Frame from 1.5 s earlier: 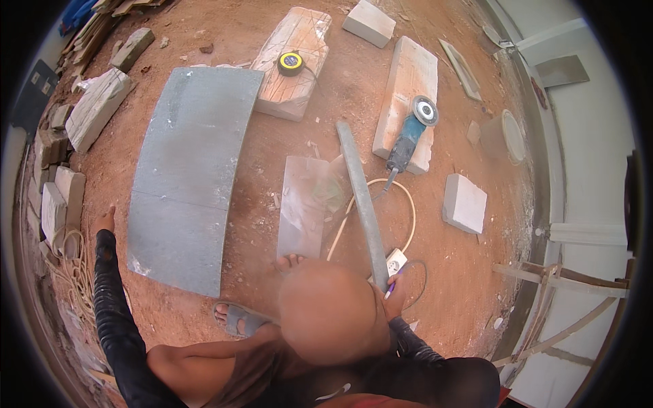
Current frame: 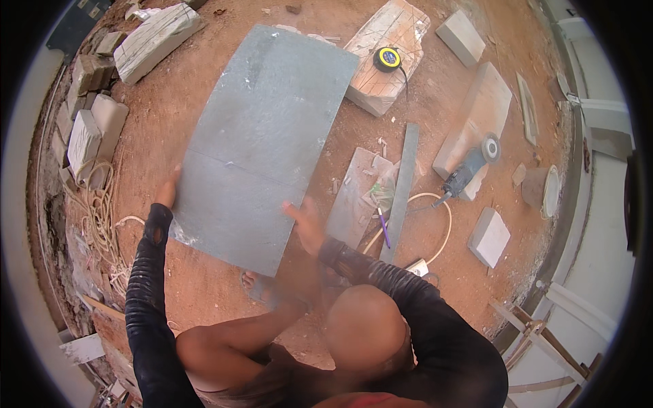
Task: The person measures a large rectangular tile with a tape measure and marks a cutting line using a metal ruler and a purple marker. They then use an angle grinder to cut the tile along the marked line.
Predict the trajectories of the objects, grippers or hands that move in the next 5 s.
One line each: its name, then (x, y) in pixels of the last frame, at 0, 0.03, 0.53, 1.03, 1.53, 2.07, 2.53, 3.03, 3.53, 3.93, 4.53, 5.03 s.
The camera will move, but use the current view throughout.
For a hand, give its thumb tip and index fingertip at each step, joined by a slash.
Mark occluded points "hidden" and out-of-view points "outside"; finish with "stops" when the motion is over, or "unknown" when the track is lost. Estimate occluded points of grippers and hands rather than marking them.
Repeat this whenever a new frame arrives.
large gray rectangular tile: (261, 143) (264, 146) (297, 160) (534, 375) (620, 227) hidden (624, 160) hidden (592, 95) (573, 105) (543, 97) (508, 69)
left hand: (177, 166)/(178, 167) (180, 168)/(182, 171) (187, 204)/(198, 206) unknown
right hand: (286, 201)/(287, 196) (291, 203)/(292, 197) (363, 178)/(371, 190) (482, 374)/(459, 383) (587, 292)/(575, 299) (612, 217)/(605, 227) (613, 191)/(607, 196) unknown

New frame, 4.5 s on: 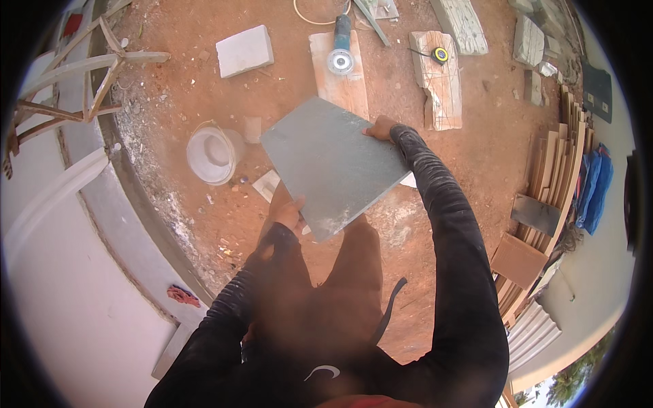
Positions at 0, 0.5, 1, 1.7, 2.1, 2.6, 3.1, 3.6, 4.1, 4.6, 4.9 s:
large gray rectangular tile: (334, 163) (370, 159) (387, 141) (365, 122) (353, 113) (352, 111) (347, 109) (356, 108) (349, 107) stops
blue angle grinder: (342, 43) (342, 43) (342, 43) (342, 43) (342, 43) (342, 43) (345, 46) (337, 59) (261, 89) (389, 138) (428, 122)
left hand: (303, 196)/(308, 198) (378, 197)/(382, 199) (391, 180)/(394, 185) (299, 116)/(297, 124) (285, 111)/(280, 116) (286, 108)/(280, 111) (288, 106)/(280, 108) (293, 104)/(287, 104) (313, 87)/(283, 75) (310, 65)/(308, 59) (291, 85)/(279, 85)
right hand: (360, 132)/(377, 127) (434, 147)/(457, 143) (441, 128)/(444, 131) (427, 97)/(431, 101) (418, 90)/(421, 93) (388, 55)/(386, 43) (361, 40)/(342, 28) (360, 55)/(356, 42) (276, 88)/(280, 69) (429, 120)/(412, 91) (452, 109)/(442, 91)

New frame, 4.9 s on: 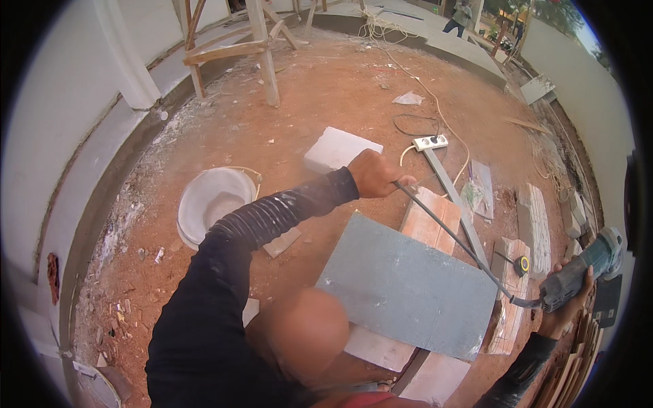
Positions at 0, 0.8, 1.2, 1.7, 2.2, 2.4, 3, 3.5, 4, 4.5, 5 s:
blue angle grinder: (582, 270) (499, 289) (513, 304) (518, 309) (503, 314) (502, 314) (508, 311) (512, 311) (512, 321) (517, 317) (508, 303)
white square block: (433, 379) (433, 379) (433, 379) (433, 379) (433, 379) (433, 379) (433, 379) (433, 379) (424, 380) (459, 384) (458, 385)
left hand: (411, 187)/(390, 181) (460, 340)/(456, 326) (461, 335)/(467, 308) (475, 328)/(467, 317) (467, 334)/(456, 317) (466, 334)/(452, 316) (472, 317)/(472, 304) (470, 326)/(470, 312) (410, 389)/(408, 369) (428, 390)/(432, 369) (422, 335)/(416, 329)
right hand: (588, 266)/(574, 253) (477, 299)/(462, 299) (486, 304)/(488, 302) (492, 304)/(489, 300) (485, 309)/(486, 309) (484, 310)/(484, 310) (500, 285)/(498, 286) (499, 291)/(497, 291) (499, 297)/(495, 297) (499, 300)/(496, 301) (483, 290)/(480, 289)

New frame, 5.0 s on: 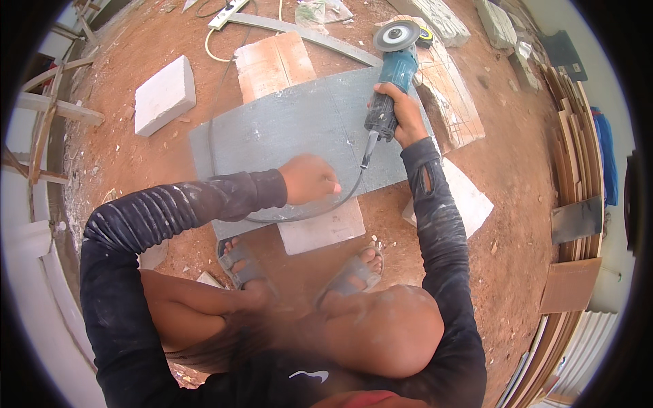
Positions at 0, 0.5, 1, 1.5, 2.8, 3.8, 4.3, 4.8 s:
blue angle grinder: (393, 82) (372, 64) (364, 61) (355, 71) (313, 92) (310, 87) stops
left hand: (339, 188)/(330, 184) (358, 97)/(372, 115) (378, 119)/(363, 102) (360, 134)/(360, 119) (209, 136)/(187, 134) unknown
right hand: (376, 87)/(376, 88) (370, 76)/(348, 73) (339, 86)/(353, 78) (334, 106)/(347, 97) (305, 131)/(326, 118) (300, 124)/(323, 113) stops

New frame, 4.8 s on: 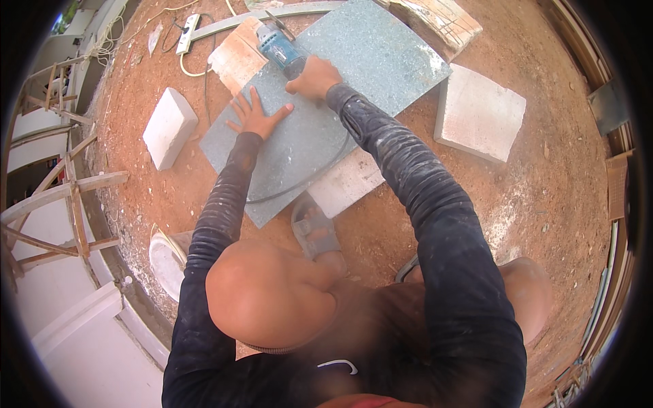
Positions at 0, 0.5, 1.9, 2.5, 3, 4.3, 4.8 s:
blue angle grinder: (282, 52) (282, 52) (289, 57) (292, 60) (294, 64) stops
right hand: (291, 90)/(309, 73) (291, 90)/(309, 74) (298, 94)/(318, 77) (301, 101)/(322, 79) (303, 104)/(323, 84) stops

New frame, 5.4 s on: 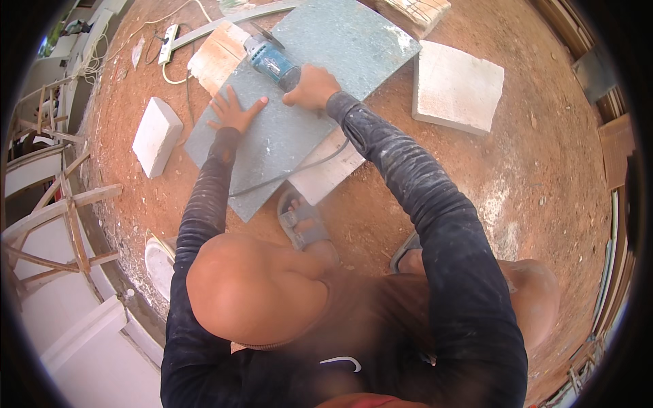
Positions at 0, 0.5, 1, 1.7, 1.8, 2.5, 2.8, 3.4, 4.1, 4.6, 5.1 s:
blue angle grinder: (274, 65) (278, 68) (281, 71) (287, 75) (287, 75) (293, 80) (296, 82) (300, 86) (309, 92) (313, 98) (319, 103)

